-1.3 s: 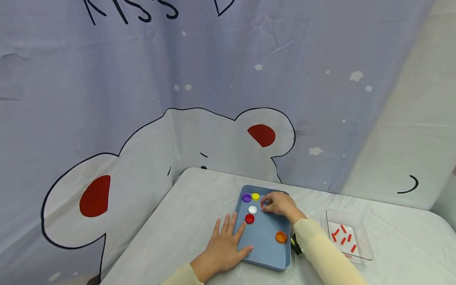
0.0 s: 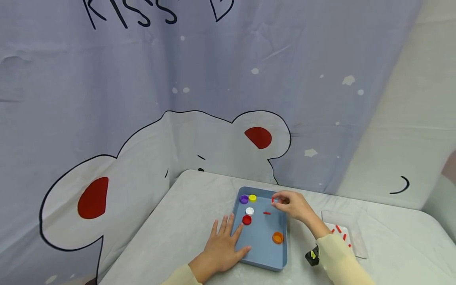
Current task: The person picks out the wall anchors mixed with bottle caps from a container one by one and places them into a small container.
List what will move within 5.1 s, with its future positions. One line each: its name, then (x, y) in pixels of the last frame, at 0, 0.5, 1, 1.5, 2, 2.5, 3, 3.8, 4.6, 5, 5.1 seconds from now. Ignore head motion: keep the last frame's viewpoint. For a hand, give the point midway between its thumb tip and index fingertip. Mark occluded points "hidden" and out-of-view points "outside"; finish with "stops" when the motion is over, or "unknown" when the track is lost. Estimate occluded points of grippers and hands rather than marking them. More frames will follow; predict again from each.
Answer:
small red wall anchor: (273, 199) (285, 202) (310, 208) (334, 215) (336, 236) hidden hidden hidden hidden hidden hidden
right hand: (269, 201) (282, 203) (306, 208) (328, 215) (336, 218) (320, 210) (299, 204) (274, 201) (264, 209) stops

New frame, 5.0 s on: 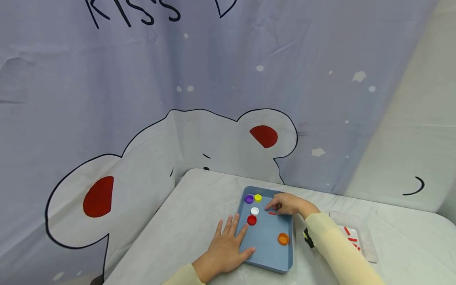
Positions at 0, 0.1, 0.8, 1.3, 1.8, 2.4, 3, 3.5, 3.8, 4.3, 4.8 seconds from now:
small red wall anchor: (272, 213) (272, 213) (271, 213) (271, 213) (271, 213) (271, 214) (271, 208) (283, 210) (295, 213) (322, 215) hidden
right hand: (269, 211) (269, 211) (267, 212) (268, 212) (267, 213) (267, 213) (268, 209) (280, 212) (291, 213) (318, 214) unknown

